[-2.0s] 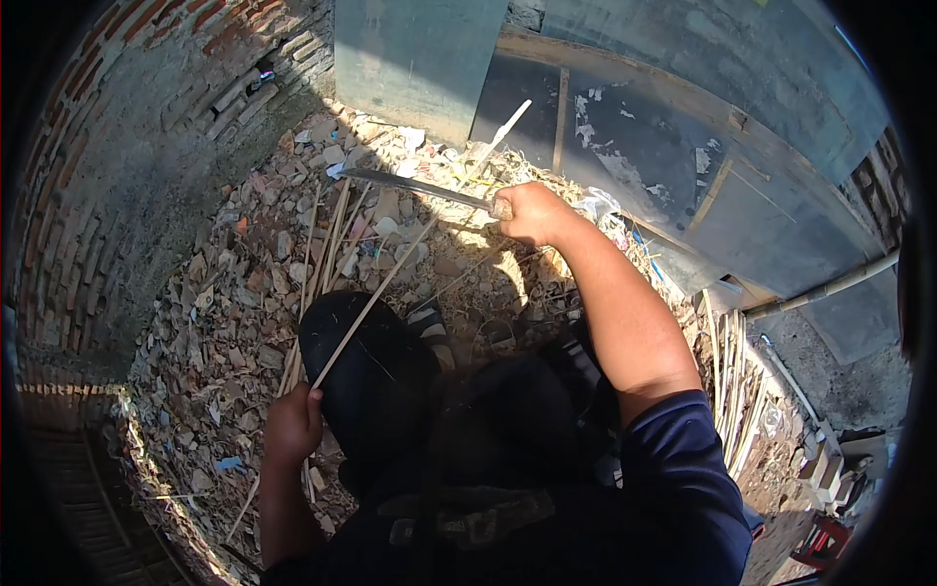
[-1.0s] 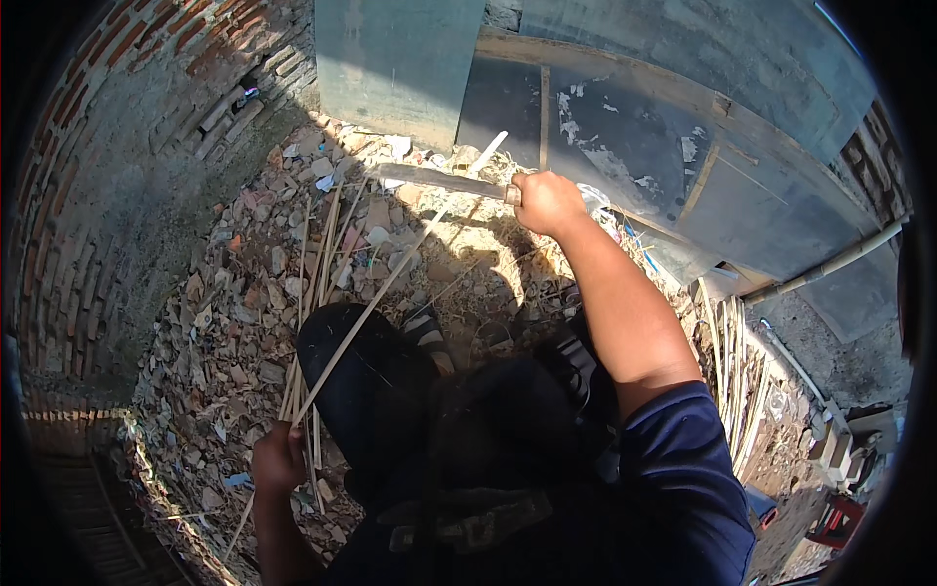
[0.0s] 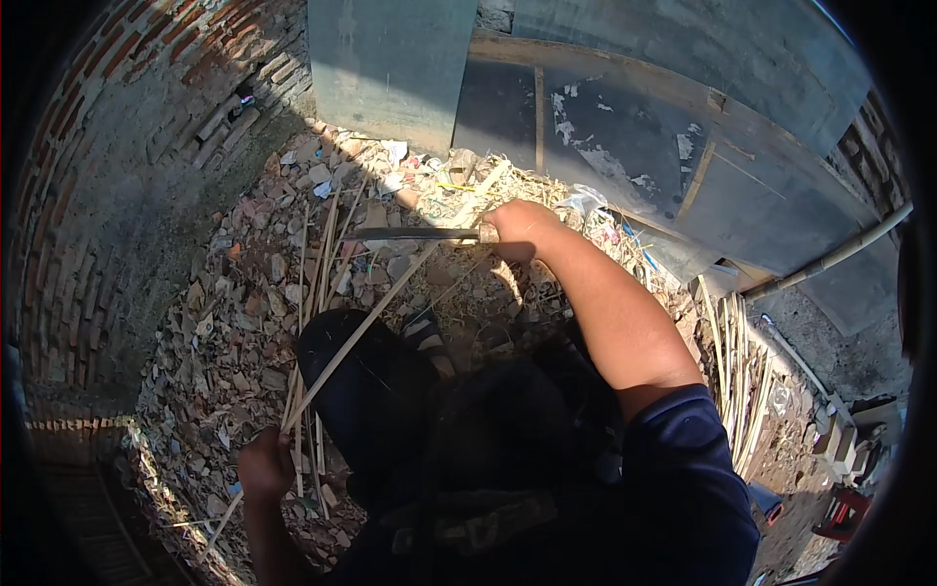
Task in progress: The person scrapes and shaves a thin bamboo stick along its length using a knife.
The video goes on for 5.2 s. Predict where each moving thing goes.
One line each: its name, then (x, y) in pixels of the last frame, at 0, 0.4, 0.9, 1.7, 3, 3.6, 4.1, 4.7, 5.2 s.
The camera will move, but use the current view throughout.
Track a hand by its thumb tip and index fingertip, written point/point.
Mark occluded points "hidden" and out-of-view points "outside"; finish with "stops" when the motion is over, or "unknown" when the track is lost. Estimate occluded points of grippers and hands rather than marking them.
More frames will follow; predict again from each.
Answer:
long-bladed knife: (425, 234) (533, 128) (413, 194) (527, 112) (435, 186) (395, 233) (432, 196) (474, 175) (472, 182)
thin bamboo stick: (351, 341) (307, 327) (361, 297) (335, 327) (369, 329) (365, 336) (369, 337) (378, 345) (375, 348)
left hand: (282, 437)/(278, 440) (260, 456)/(261, 462) (301, 434)/(297, 434) (293, 449)/(294, 456) (328, 423)/(319, 422) (319, 433)/(312, 434) (314, 442)/(307, 439) (321, 437)/(316, 439) (313, 439)/(307, 440)
right hand: (514, 236)/(502, 225) (555, 188)/(561, 179) (502, 218)/(494, 197) (554, 176)/(560, 162) (497, 226)/(490, 216) (491, 234)/(477, 220) (518, 218)/(507, 201) (540, 210)/(534, 193) (540, 212)/(532, 197)

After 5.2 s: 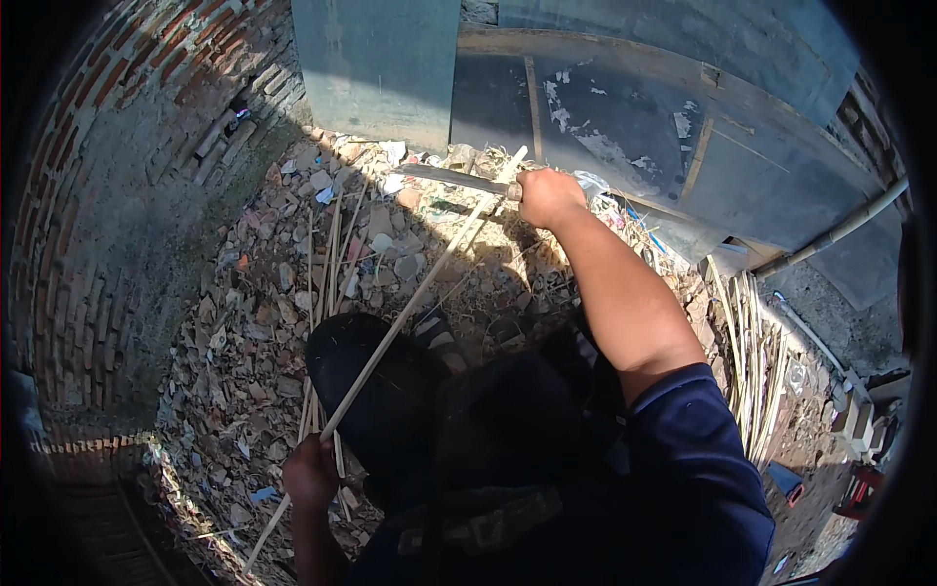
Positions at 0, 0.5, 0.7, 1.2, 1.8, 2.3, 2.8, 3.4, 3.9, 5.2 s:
long-bladed knife: (460, 179) (411, 228) (459, 175) (452, 173) (455, 178) (441, 172) (494, 87) (413, 172) (470, 123) (421, 181)
thin bamboo stick: (379, 352) (366, 336) (369, 346) (363, 347) (364, 346) (340, 337) (283, 291) (350, 314) (362, 327) (366, 335)
left hand: (326, 446)/(319, 448) (314, 444)/(312, 448) (320, 443)/(315, 447) (300, 446)/(297, 453) (297, 447)/(294, 454) (282, 455)/(282, 461) (270, 452)/(274, 460) (318, 442)/(319, 448) (308, 450)/(310, 458) (333, 430)/(326, 432)
right hand: (530, 201)/(522, 188) (504, 213)/(490, 204) (532, 198)/(524, 186) (523, 198)/(513, 186) (528, 199)/(521, 190) (524, 191)/(518, 180) (528, 159)/(532, 144) (509, 188)/(499, 172) (528, 178)/(526, 167) (488, 223)/(480, 212)

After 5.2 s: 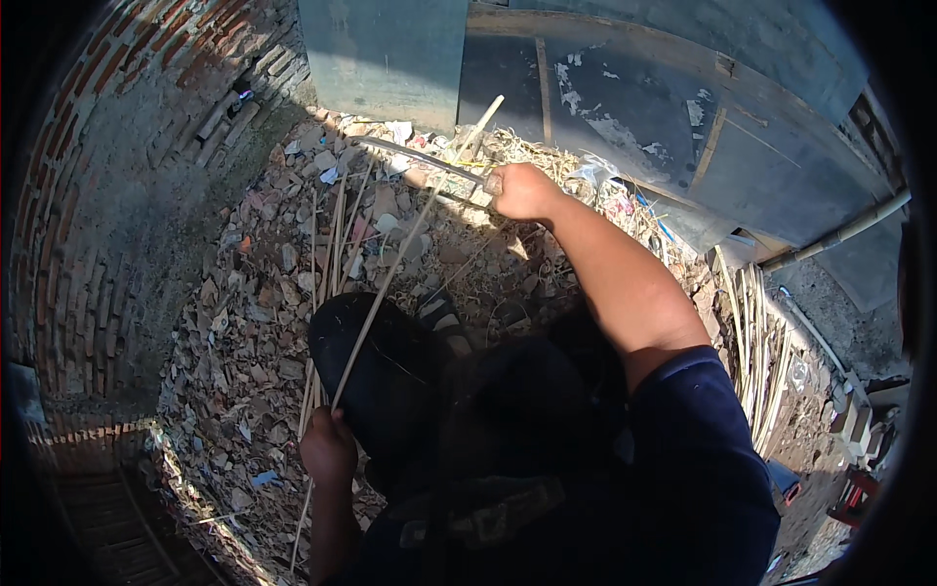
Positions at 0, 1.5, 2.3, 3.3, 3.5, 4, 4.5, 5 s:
long-bladed knife: (429, 160) (375, 245) (378, 237) (378, 240) (452, 147) (474, 131) (486, 127) (474, 111)
right hand: (496, 204)/(488, 192) (468, 236)/(460, 227) (473, 238)/(460, 223) (482, 231)/(474, 221) (508, 193)/(500, 183) (533, 180)/(519, 162) (550, 170)/(540, 147) (541, 166)/(537, 145)

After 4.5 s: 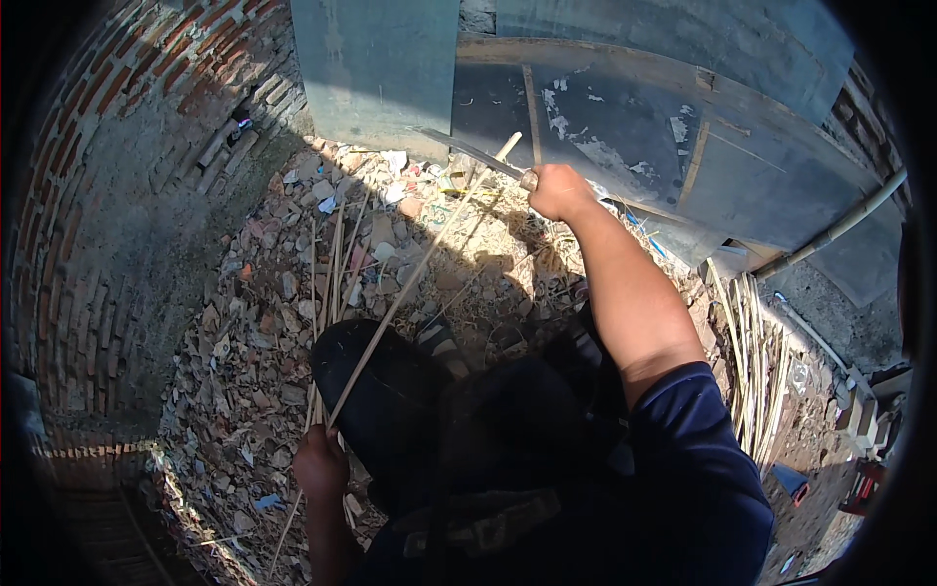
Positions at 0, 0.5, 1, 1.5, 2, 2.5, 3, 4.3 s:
long-bladed knife: (479, 155) (467, 141) (398, 216) (378, 270) (385, 236) (378, 256) (370, 281) (379, 264)
thin bamboo stick: (375, 340) (366, 336) (365, 326) (366, 338) (366, 338) (374, 337) (370, 334) (381, 318)
left hand: (330, 432)/(324, 433) (327, 427)/(325, 437) (335, 411)/(333, 415) (340, 412)/(332, 420) (341, 413)/(331, 424) (342, 416)/(333, 425) (344, 416)/(333, 421) (341, 411)/(330, 414)
right hand: (542, 196)/(532, 173) (532, 192)/(529, 171) (475, 247)/(466, 233) (462, 274)/(456, 263) (470, 260)/(466, 244) (471, 264)/(464, 250) (461, 270)/(456, 259) (470, 251)/(467, 244)

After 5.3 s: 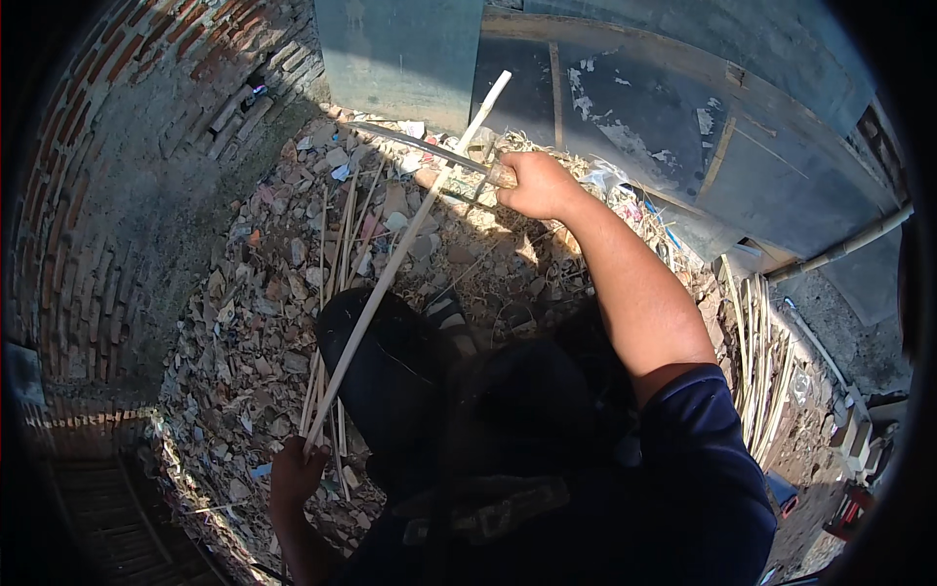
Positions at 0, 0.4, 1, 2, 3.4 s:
long-bladed knife: (432, 149) (390, 212) (379, 257) (417, 198) (405, 237)
thin bamboo stick: (372, 305) (371, 284) (388, 301) (397, 297) (393, 305)
left hand: (321, 447)/(310, 450) (340, 408)/(343, 422) (349, 391)/(345, 400) stops
right hand: (505, 195)/(503, 165) (483, 230)/(474, 207) (466, 256)/(460, 237) (484, 229)/(485, 214) (471, 264)/(471, 248)

